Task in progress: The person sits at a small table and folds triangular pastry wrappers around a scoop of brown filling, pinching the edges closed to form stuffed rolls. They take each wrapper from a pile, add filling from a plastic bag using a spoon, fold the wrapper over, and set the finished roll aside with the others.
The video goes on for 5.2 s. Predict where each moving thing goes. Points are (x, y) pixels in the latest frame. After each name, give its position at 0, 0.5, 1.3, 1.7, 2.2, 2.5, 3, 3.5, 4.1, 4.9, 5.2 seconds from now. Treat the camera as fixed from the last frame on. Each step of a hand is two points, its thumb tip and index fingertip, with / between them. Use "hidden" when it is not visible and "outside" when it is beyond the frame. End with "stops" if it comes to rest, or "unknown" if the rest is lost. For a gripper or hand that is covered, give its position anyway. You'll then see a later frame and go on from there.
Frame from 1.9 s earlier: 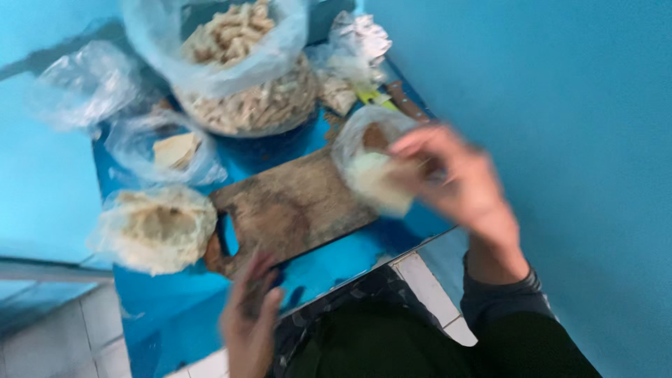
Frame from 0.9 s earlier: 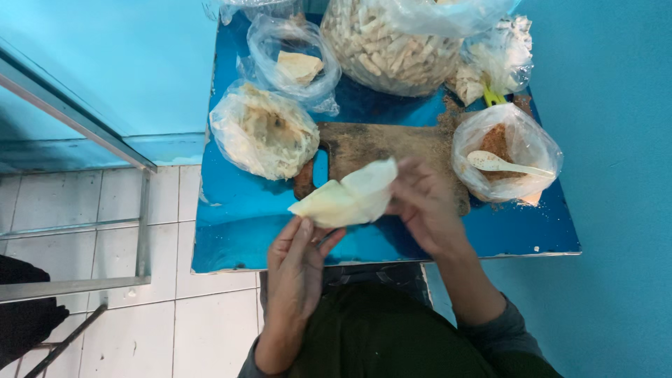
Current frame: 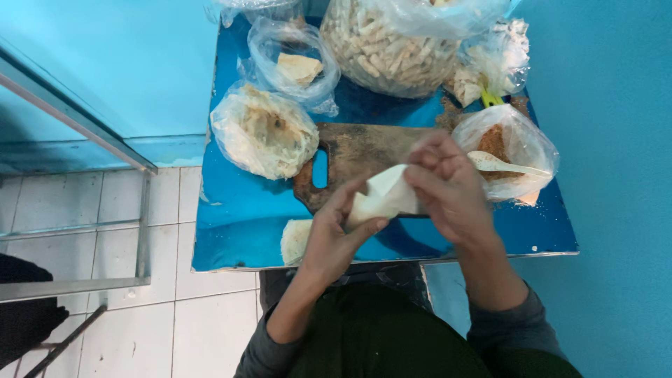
thin triangular pastry wrapper: hidden (375, 172) (412, 127) (370, 167) stops
pale triangular pastry wrapper: (382, 196) (295, 209) (298, 218) (305, 224) (370, 215) (371, 216) (373, 206) (419, 206) (379, 178) (386, 187) (389, 189)
thin triangular pastry wrapper: hidden hidden hidden hidden hidden hidden hidden (308, 235) (277, 222) stops
left hand: (385, 221)/(370, 177) (291, 213)/(300, 204) (288, 221)/(294, 205) (293, 228)/(300, 209) (343, 222)/(358, 203) (349, 225)/(351, 190) (375, 230)/(343, 175) (293, 239)/(296, 215) (315, 229)/(304, 203) (402, 215)/(379, 193) (403, 213)/(380, 189)
right hand: (411, 169)/(421, 149) (386, 190)/(381, 177) (416, 137)/(423, 115) (396, 196)/(383, 173) (377, 217)/(381, 184) (385, 226)/(393, 200) (387, 210)/(394, 188) (435, 192)/(430, 173) (373, 205)/(370, 193) (315, 140)/(295, 130) (304, 141)/(307, 141)

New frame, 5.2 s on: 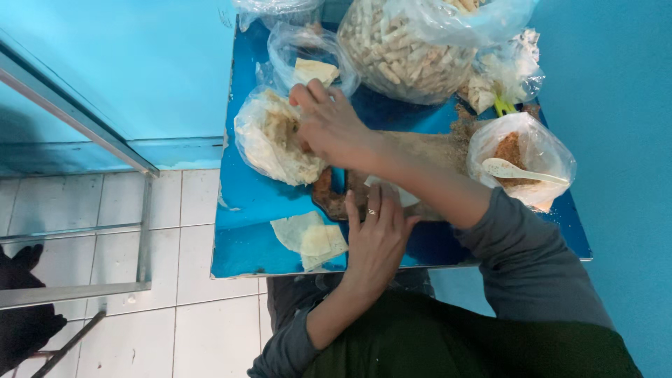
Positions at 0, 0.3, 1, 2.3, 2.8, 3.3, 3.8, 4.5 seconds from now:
white plastic spoon: (517, 172) (517, 172) (517, 172) (500, 165) (501, 170) (434, 177) (401, 187) (399, 185)
left hand: (414, 218)/(391, 194) (413, 219)/(389, 188) (409, 223)/(383, 190) (342, 199)/(333, 190) (345, 194)/(332, 194) (351, 194)/(341, 190) (355, 199)/(348, 197) (360, 195)/(355, 192)
right hand: (315, 146)/(317, 146) (349, 130)/(330, 146) (414, 173)/(382, 153) (505, 184)/(503, 172) (518, 165)/(511, 162) (452, 172)/(448, 168) (428, 198)/(417, 179) (425, 202)/(415, 180)

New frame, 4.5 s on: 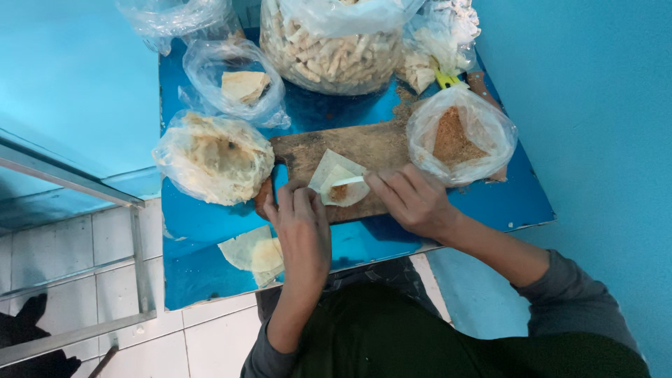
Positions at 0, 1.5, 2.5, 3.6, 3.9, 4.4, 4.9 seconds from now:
pale triangular pastry wrapper: (344, 187) (347, 188) (337, 173) (333, 170) (332, 173) (338, 173) (340, 168)
white plastic spoon: (353, 181) (464, 143) stops
left hand: (320, 196)/(314, 194) (329, 201)/(329, 181) (330, 193)/(327, 184) (328, 184)/(326, 182) (331, 182)/(326, 179) (327, 183)/(327, 180) (331, 175)/(329, 172)
right hand: (388, 191)/(370, 172) (365, 188)/(368, 179) (347, 192)/(349, 180) (339, 176)/(341, 161) (341, 182)/(343, 168) (343, 175)/(345, 168) (341, 170)/(345, 160)

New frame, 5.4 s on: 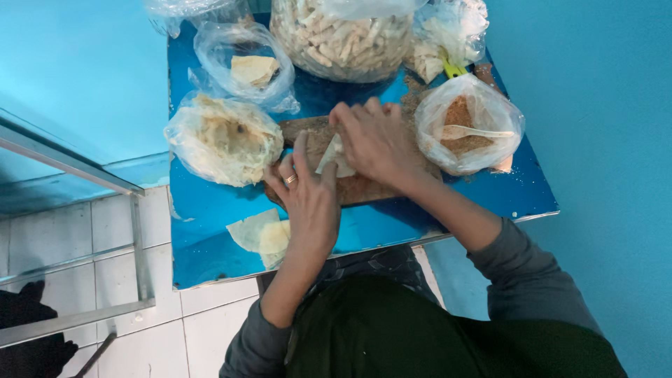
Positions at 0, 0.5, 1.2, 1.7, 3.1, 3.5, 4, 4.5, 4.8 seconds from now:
pale triangular pastry wrapper: (344, 147) (348, 132) (366, 205) (372, 226) (362, 228) (358, 221) (359, 228) (360, 225) (358, 210)
left hand: (327, 178)/(328, 164) (325, 193)/(332, 173) (363, 214)/(362, 194) (362, 232)/(362, 214) (350, 239)/(346, 228) (353, 239)/(350, 220) (353, 237)/(343, 206) (355, 238)/(353, 211) (352, 230)/(361, 207)
right hand: (344, 134)/(340, 123) (354, 140)/(358, 114) (374, 215)/(366, 171) (374, 238)/(380, 193) (377, 232)/(380, 197) (370, 225)/(370, 201) (367, 220)/(372, 189) (365, 209)/(377, 173) (364, 203)/(376, 171)

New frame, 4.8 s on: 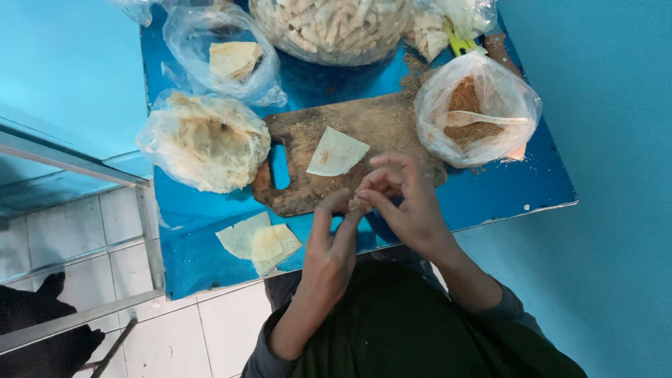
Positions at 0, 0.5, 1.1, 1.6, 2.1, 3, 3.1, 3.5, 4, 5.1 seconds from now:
pale triangular pastry wrapper: (358, 203) (358, 195) (354, 187) (353, 189) (356, 183) (363, 184) (365, 184) (365, 185) (363, 189) (358, 189)
left hand: (352, 225)/(360, 201) (349, 227)/(358, 200) (347, 224)/(350, 203) (349, 214)/(353, 193) (347, 212)/(357, 191) (370, 221)/(370, 198) (375, 223)/(375, 202) (366, 227)/(366, 210) (347, 215)/(350, 193) (340, 217)/(346, 192)
right hand: (365, 195)/(376, 160) (377, 200)/(385, 164) (362, 178)/(368, 150) (370, 199)/(373, 171) (371, 205)/(371, 188) (369, 176)/(376, 150) (371, 176)/(377, 151) (380, 182)/(385, 157) (379, 203)/(386, 184) (381, 193)/(395, 171)

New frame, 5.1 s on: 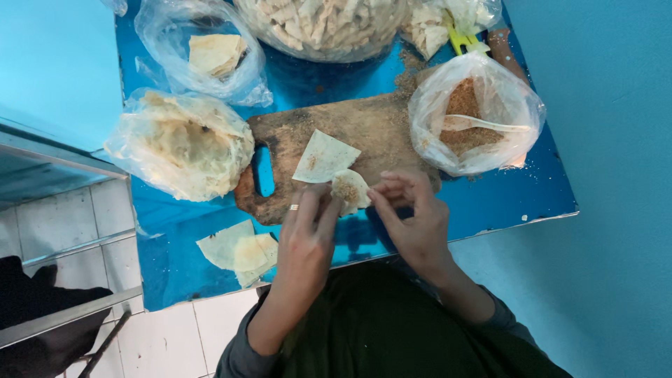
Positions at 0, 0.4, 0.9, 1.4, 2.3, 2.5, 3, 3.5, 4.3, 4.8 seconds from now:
pale triangular pastry wrapper: (350, 191) (353, 192) (350, 193) (355, 196) (362, 185) (359, 184) (353, 181) (351, 179) (352, 175) (347, 173)
left hand: (331, 221)/(337, 194) (336, 210)/(323, 195) (337, 207)/(331, 190) (335, 201)/(330, 186) (346, 199)/(346, 184) (348, 203)/(348, 187) (350, 210)/(347, 195) (345, 205)/(343, 193) (342, 192)/(340, 185) (344, 191)/(338, 184)
right hand: (374, 195)/(389, 172) (378, 193)/(387, 168) (355, 175)/(336, 150) (366, 183)/(360, 166) (384, 191)/(390, 157) (381, 187)/(388, 154) (375, 197)/(381, 163) (368, 213)/(363, 187) (360, 192)/(362, 172) (357, 181)/(359, 155)

